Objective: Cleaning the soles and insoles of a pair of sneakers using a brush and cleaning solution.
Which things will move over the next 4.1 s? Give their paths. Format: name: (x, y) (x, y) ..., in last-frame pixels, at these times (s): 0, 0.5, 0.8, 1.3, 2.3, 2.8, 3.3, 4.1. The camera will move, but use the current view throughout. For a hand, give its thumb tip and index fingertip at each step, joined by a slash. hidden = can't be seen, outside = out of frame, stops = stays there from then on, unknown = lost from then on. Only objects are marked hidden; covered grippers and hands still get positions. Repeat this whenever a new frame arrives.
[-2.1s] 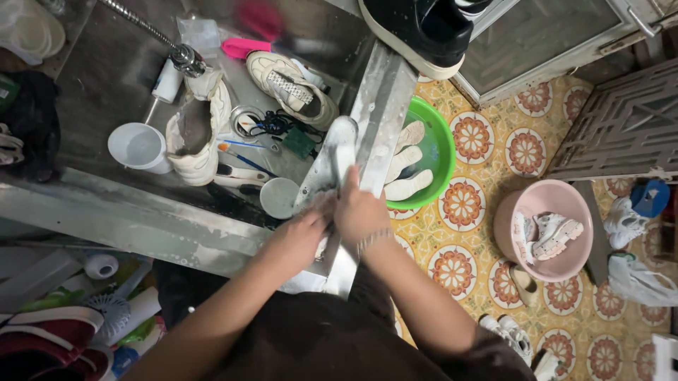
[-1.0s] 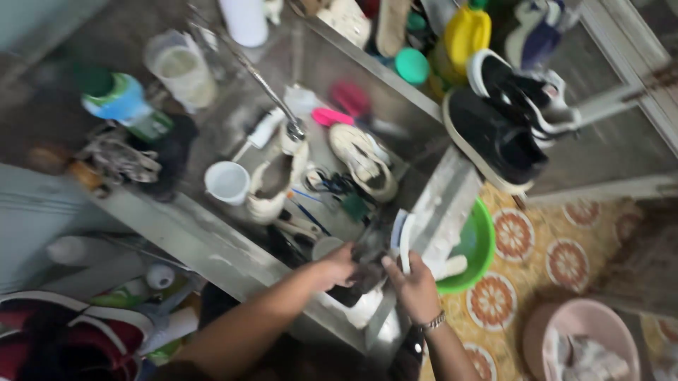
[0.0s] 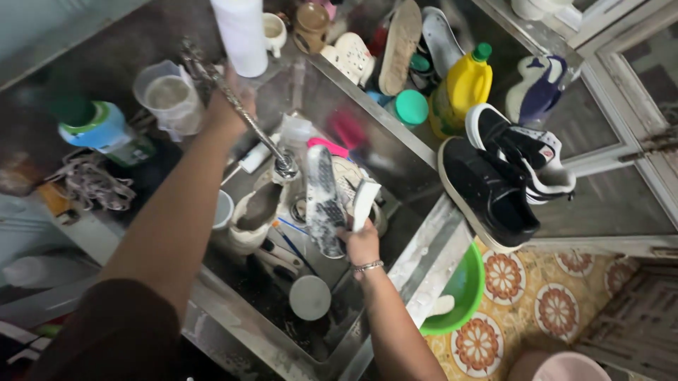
white scrub brush: (364, 201) (353, 203) (351, 191) (341, 183) (386, 254) (473, 301) (495, 301) (482, 297)
black patterned insole: (324, 203) (316, 222) (313, 204) (303, 181) (339, 264) (414, 304) (430, 304) (421, 267)
flexible metal faucet hose: (249, 119) (254, 126) (254, 135) (249, 143) (253, 137) (283, 160) stops
left hand: (247, 93)/(214, 58) (295, 171)/(302, 164) (294, 181)/(303, 172) (287, 185)/(298, 176) (276, 179)/(283, 160) unknown
right hand: (339, 231)/(347, 215) (329, 237)/(335, 219) (325, 224)/(329, 206) (314, 212)/(322, 203) (362, 293)/(365, 273) (442, 336)/(454, 327) (459, 335)/(474, 329) (436, 306)/(447, 304)

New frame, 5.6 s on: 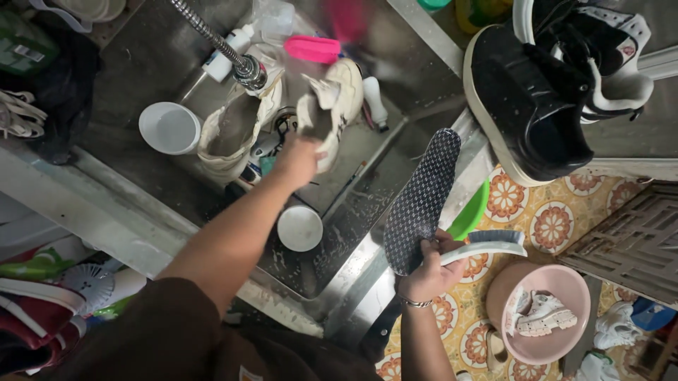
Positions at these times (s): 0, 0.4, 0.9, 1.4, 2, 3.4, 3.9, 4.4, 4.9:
white scrub brush: (487, 247) (485, 243) (483, 243) (476, 240) (468, 220) (479, 210) stops
black patterned insole: (422, 203) (421, 201) (420, 200) (415, 199) (410, 190) (418, 189) (421, 188) (420, 188) (414, 191)
black insole with white side: hidden (334, 117) (334, 117) (336, 106) (332, 180) (312, 224) (306, 225) (295, 215) (258, 204)
cream sneaker with patterned tongue: (328, 111) (312, 86) stops
cream sneaker with wide opening: (239, 122) (237, 122) (244, 121) (246, 109) stops
left hand: (320, 155)/(318, 151) (285, 120)/(268, 94) (270, 115)/(263, 104) (321, 142)/(317, 131) (285, 171)/(292, 157) (318, 213)/(319, 203) (314, 225)/(317, 193) (309, 202)/(314, 199) (310, 220)/(298, 208)
right hand: (427, 245)/(442, 244) (425, 244)/(443, 238) (423, 244)/(442, 240) (419, 243)/(436, 236) (415, 230)/(429, 219) (425, 227)/(437, 217) stops

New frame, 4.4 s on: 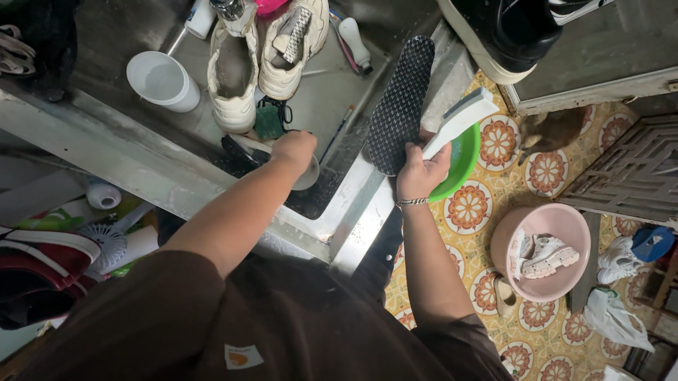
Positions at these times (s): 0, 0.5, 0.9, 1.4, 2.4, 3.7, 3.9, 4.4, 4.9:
white scrub brush: (462, 119) (458, 117) (305, 145) (287, 156) (280, 142) hidden hidden (261, 166) (254, 185)
black patterned insole: (399, 107) (393, 110) (260, 146) (211, 187) (239, 164) (207, 172) (209, 169) (227, 162) (236, 158)
black insole with white side: (288, 164) (248, 144) hidden hidden hidden hidden hidden hidden hidden
left hand: (300, 151)/(306, 150) (301, 159)/(288, 149) (262, 161)/(267, 151) (215, 204)/(213, 182) (235, 185)/(235, 163) (214, 241)/(204, 197) (219, 234)/(209, 188) (238, 214)/(228, 169) (250, 219)/(238, 170)
right hand: (412, 146)/(422, 134) (411, 147)/(420, 135) (299, 192)/(304, 173) (304, 168)/(305, 163) (261, 186)/(271, 165) (298, 166)/(302, 161) (304, 168)/(303, 161) (271, 185)/(277, 151) (270, 213)/(256, 184)

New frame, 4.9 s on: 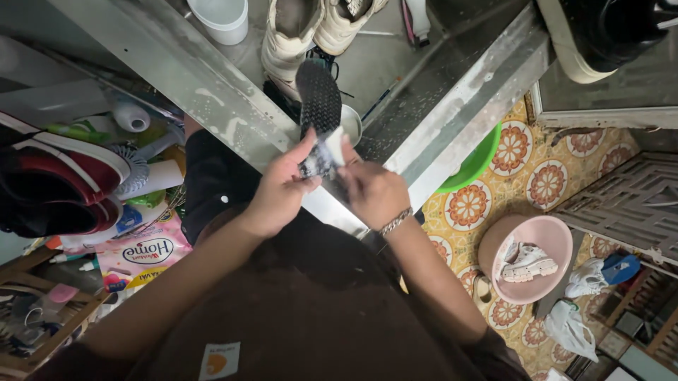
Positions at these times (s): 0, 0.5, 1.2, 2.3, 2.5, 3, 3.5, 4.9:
white scrub brush: (333, 148) (327, 151) (317, 169) (328, 153) (314, 169) (305, 174) (306, 177) (308, 168)
black patterned insole: (319, 116) (313, 119) (315, 114) (309, 115) (311, 116) (309, 110) (308, 112) (305, 117)
left hand: (318, 181)/(316, 130) (316, 180)/(311, 127) (310, 184)/(308, 129) (309, 181)/(307, 130) (306, 179)/(306, 131) (307, 181)/(301, 130) (309, 174)/(302, 129) (300, 183)/(302, 132)
right hand: (340, 179)/(336, 148) (337, 187)/(326, 156) (329, 195)/(320, 161) (343, 188)/(331, 176) (331, 202)/(316, 179) (325, 195)/(325, 193) (338, 201)/(332, 195) (325, 199)/(309, 179)

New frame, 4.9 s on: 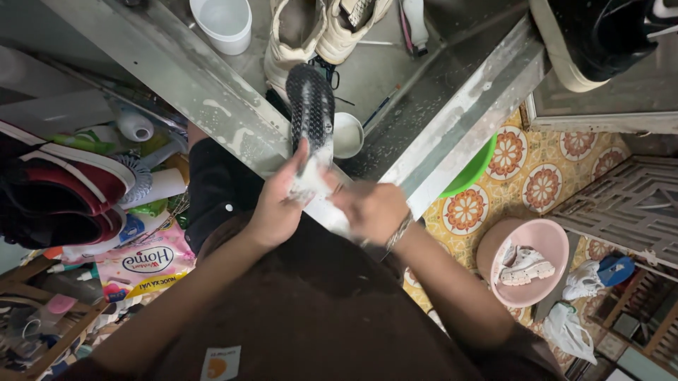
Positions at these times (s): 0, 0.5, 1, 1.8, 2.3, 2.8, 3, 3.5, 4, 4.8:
white scrub brush: (315, 178) (304, 190) (303, 181) (307, 185) (317, 169) (325, 158) (326, 162) (310, 178) (304, 182) (297, 185)
black patterned insole: (311, 127) (311, 119) (308, 120) (310, 117) (305, 115) (306, 118) (311, 125) (309, 127) (316, 122) (314, 122)
left hand: (306, 192)/(308, 142) (307, 191)/(303, 143) (311, 190)/(305, 146) (309, 190)/(304, 145) (311, 187)/(303, 142) (311, 187)/(306, 145) (311, 188)/(305, 144) (308, 190)/(291, 130) (303, 190)/(301, 137) (310, 190)/(301, 141)
right hand: (332, 208)/(316, 189) (332, 206)/(318, 186) (327, 198)/(325, 187) (344, 206)/(329, 197) (334, 191)/(329, 169) (341, 188)/(333, 172) (344, 204)/(334, 193) (322, 208)/(312, 181) (327, 205)/(316, 183) (331, 206)/(318, 198)

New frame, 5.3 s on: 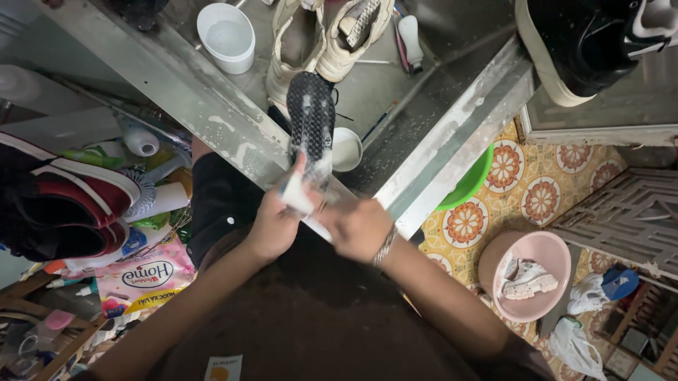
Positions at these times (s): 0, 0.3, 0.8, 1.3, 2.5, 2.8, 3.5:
white scrub brush: (298, 195) (299, 198) (305, 191) (317, 174) (319, 180) (323, 175) (379, 124)
black patterned insole: (311, 133) (312, 130) (312, 131) (309, 150) (315, 144) stops
left hand: (311, 200)/(305, 157) (307, 202)/(303, 157) (311, 198)/(305, 156) (306, 201)/(307, 163) (309, 204)/(321, 185) (310, 199)/(321, 186) (305, 196)/(316, 173)
right hand: (330, 211)/(320, 202) (331, 213)/(317, 198) (333, 207)/(334, 203) (335, 194)/(326, 164) (345, 211)/(330, 205) (342, 210)/(335, 205) (374, 150)/(381, 128)

